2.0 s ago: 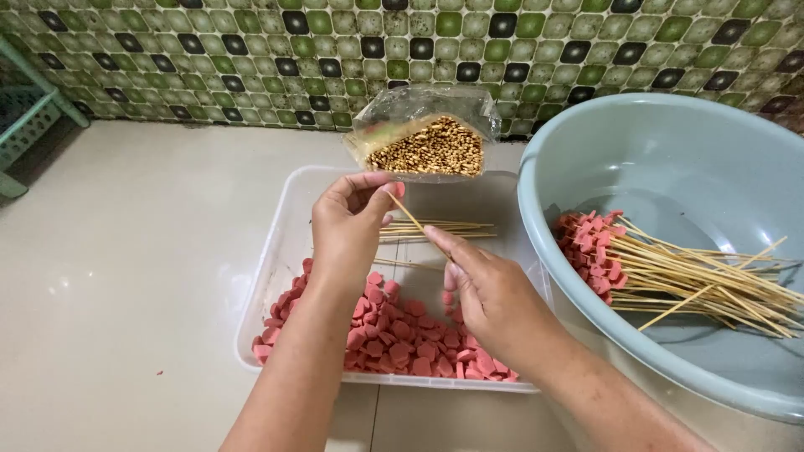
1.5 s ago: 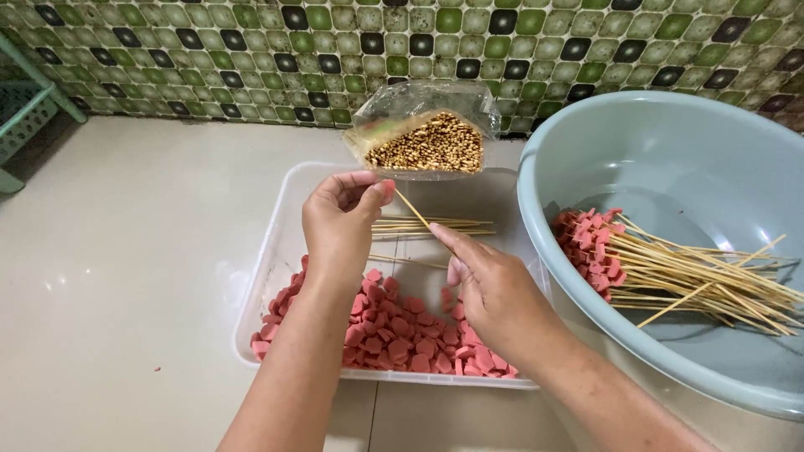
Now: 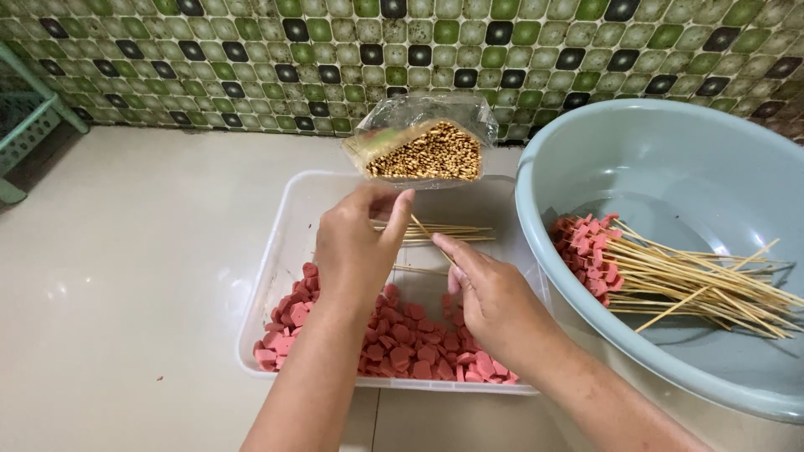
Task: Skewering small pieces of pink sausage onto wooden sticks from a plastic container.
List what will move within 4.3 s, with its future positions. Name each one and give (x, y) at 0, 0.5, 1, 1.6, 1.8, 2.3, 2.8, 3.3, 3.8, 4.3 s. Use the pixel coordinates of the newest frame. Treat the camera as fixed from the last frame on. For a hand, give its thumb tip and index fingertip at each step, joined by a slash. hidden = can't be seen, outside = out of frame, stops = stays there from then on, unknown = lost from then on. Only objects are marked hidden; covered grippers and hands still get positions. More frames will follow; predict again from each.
wooden skewer: (432, 237) (420, 250) (409, 243) hidden hidden hidden hidden hidden hidden hidden
wooden skewer: hidden hidden hidden hidden hidden hidden hidden hidden (435, 203) (415, 199)
left hand: (412, 200)/(398, 203) (406, 227)/(414, 252) (360, 215)/(379, 232) (383, 217)/(384, 235) (419, 199)/(405, 209) (416, 163)/(421, 155) (414, 174)/(420, 171) (453, 185)/(440, 179) (433, 187)/(417, 174) (452, 272)/(441, 234)
right hand: (468, 272)/(431, 230) (453, 290)/(423, 254) (452, 283)/(437, 277) (447, 290)/(433, 286) (446, 289)/(440, 291) (446, 293)/(447, 296) (454, 291)/(437, 284) (452, 291)/(455, 295) (457, 274)/(443, 266) (463, 269)/(449, 271)

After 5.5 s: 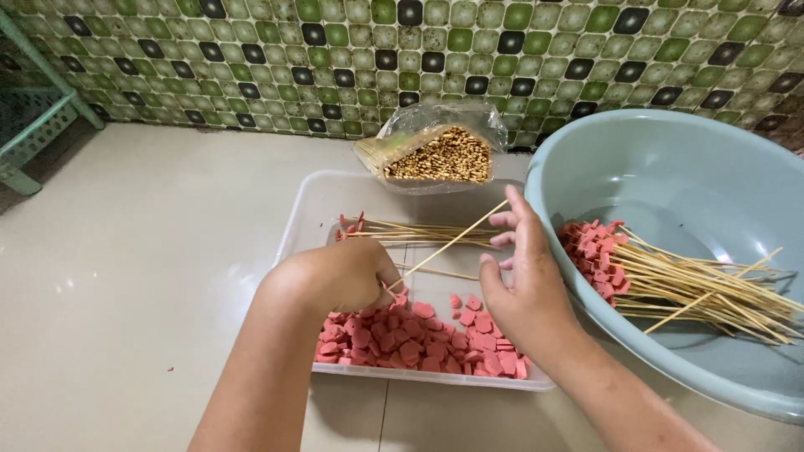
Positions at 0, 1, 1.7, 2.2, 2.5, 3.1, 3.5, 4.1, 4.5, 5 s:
wooden skewer: (446, 246) (406, 280) (411, 272) (412, 262) (411, 260) (409, 260) (406, 261) (409, 256) (415, 258) (417, 259)
pink sausage slice: hidden hidden hidden hidden hidden hidden (359, 238) (365, 236) (375, 237) (380, 240)
left hand: (373, 294)/(395, 300) (385, 285)/(393, 278) (388, 295)/(381, 268) (362, 276)/(366, 247) (360, 275)/(368, 245) (354, 245)/(363, 242) (358, 240)/(366, 233) (365, 236)/(366, 226) (376, 239)/(364, 220) (384, 252)/(378, 238)
right hand: (485, 261)/(508, 189) (450, 285)/(441, 259) (454, 294)/(449, 298) (463, 287)/(445, 285) (464, 286)/(442, 281) (464, 292)/(442, 275) (460, 297)/(434, 271) (466, 295)/(436, 268) stops

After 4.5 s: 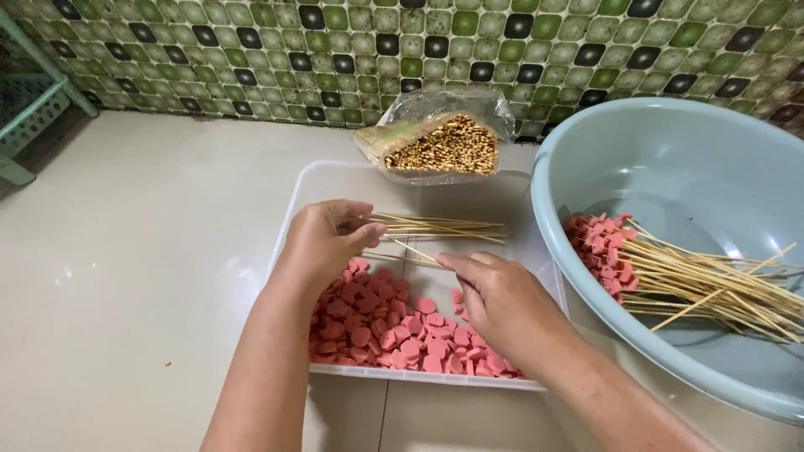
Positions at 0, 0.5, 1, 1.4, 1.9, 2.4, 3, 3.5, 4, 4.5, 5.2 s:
wooden skewer: (418, 252) (420, 253) (421, 259) (423, 229) hidden hidden hidden hidden hidden hidden hidden
left hand: (379, 232)/(367, 213) (387, 245)/(381, 231) (389, 256)/(396, 243) (360, 235)/(369, 237) (359, 231)/(362, 229) (394, 208)/(390, 203) (415, 168)/(414, 167) (406, 170)/(409, 169) (411, 164)/(414, 154) (464, 188)/(459, 186) (498, 325)/(496, 303)
right hand: (470, 288)/(441, 263) (470, 287)/(442, 264) (468, 295)/(439, 267) (468, 282)/(450, 255) (466, 285)/(448, 265) (461, 286)/(447, 271) (466, 293)/(451, 272) (468, 292)/(453, 276) (466, 292)/(454, 280) (475, 266)/(451, 253) (482, 247)/(453, 232)

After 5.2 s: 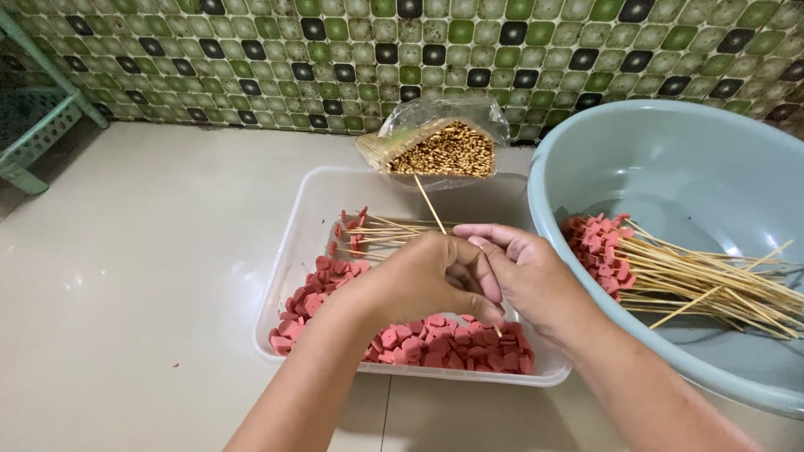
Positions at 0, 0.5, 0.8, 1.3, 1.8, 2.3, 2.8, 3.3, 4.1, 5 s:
wooden skewer: (442, 230) (449, 248) (450, 246) (450, 243) (450, 241) (456, 235) (428, 232) (418, 233) (421, 234) (428, 241)
pink sausage slice: hidden hidden hidden hidden hidden hidden (396, 204) (393, 190) (374, 183) (380, 195)
left hand: (496, 322)/(495, 301) (458, 335)/(454, 320) (464, 367)/(457, 334) (472, 361)/(473, 337) (473, 363)/(479, 349) (465, 321)/(467, 314) (400, 207)/(399, 198) (391, 190)/(385, 179) (366, 186)/(350, 171) (368, 212)/(381, 190)
right hand: (481, 247)/(452, 233) (466, 272)/(450, 262) (466, 268)/(450, 265) (469, 269)/(450, 265) (470, 269)/(454, 261) (470, 261)/(458, 261) (460, 278)/(442, 271) (458, 273)/(442, 268) (463, 276)/(449, 271) (463, 278)/(450, 278)

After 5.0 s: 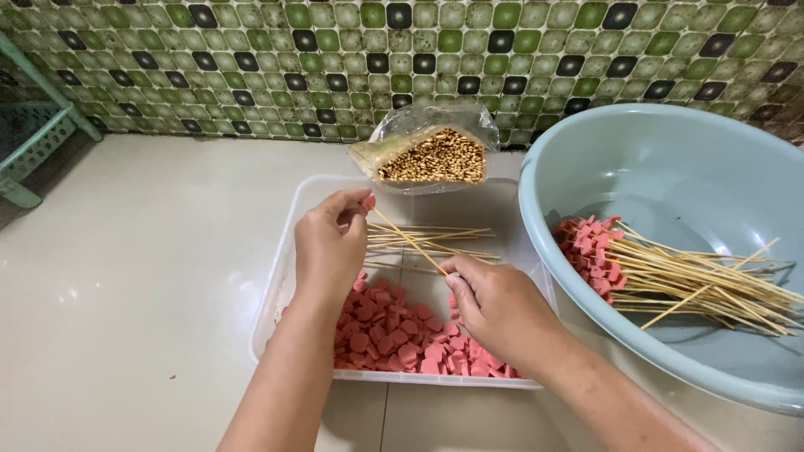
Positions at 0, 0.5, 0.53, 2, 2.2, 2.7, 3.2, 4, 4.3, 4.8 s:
left hand: (357, 220)/(369, 196) (368, 205)/(360, 227) (373, 205)/(363, 225) (401, 236)/(402, 236) (409, 205)/(409, 194) (395, 186)/(400, 183) (390, 182)/(403, 181) (413, 180)/(414, 177) (414, 187)/(415, 180) (459, 229)/(448, 230)
right hand: (453, 283)/(440, 283) (457, 280)/(446, 282) (457, 280)/(446, 282) (450, 289)/(440, 289) (455, 292)/(452, 300) (454, 291)/(453, 300) (451, 291)/(446, 295) (457, 294)/(443, 288) (463, 295)/(445, 280) (496, 227)/(459, 228)

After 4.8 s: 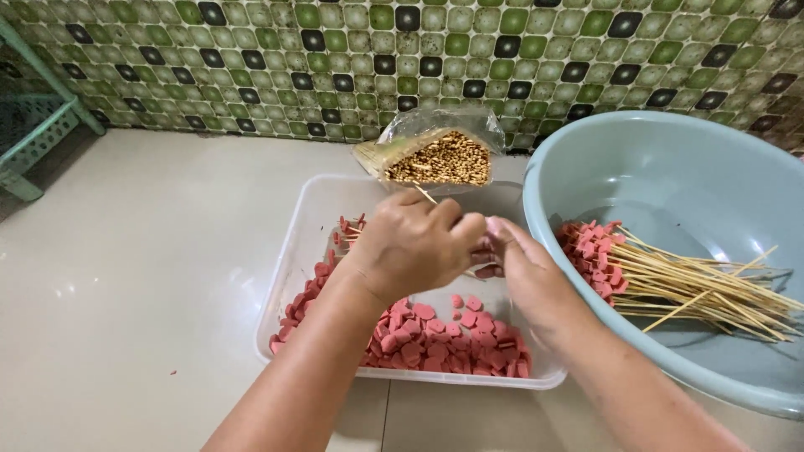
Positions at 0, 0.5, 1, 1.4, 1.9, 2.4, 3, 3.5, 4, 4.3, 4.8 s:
wooden skewer: (433, 202) (459, 238) (461, 245) (462, 245) (462, 242) (463, 243) (461, 260) (433, 241) stops
left hand: (466, 229)/(455, 229) (491, 283)/(496, 287) (453, 318)/(447, 312) (438, 319)/(443, 306) (429, 299)/(437, 311) (428, 300)/(441, 309) (443, 303)/(443, 308) (438, 301)/(436, 300) (450, 302)/(445, 290) (450, 303)/(440, 294) (450, 302)/(436, 297)
right hand: (501, 227)/(465, 228) (474, 248)/(458, 232) (483, 274)/(460, 247) (473, 271)/(464, 277) (478, 275)/(472, 290) (472, 270)/(458, 252) (473, 295)/(457, 283) (466, 285)/(456, 283) (466, 280)/(452, 273) stops

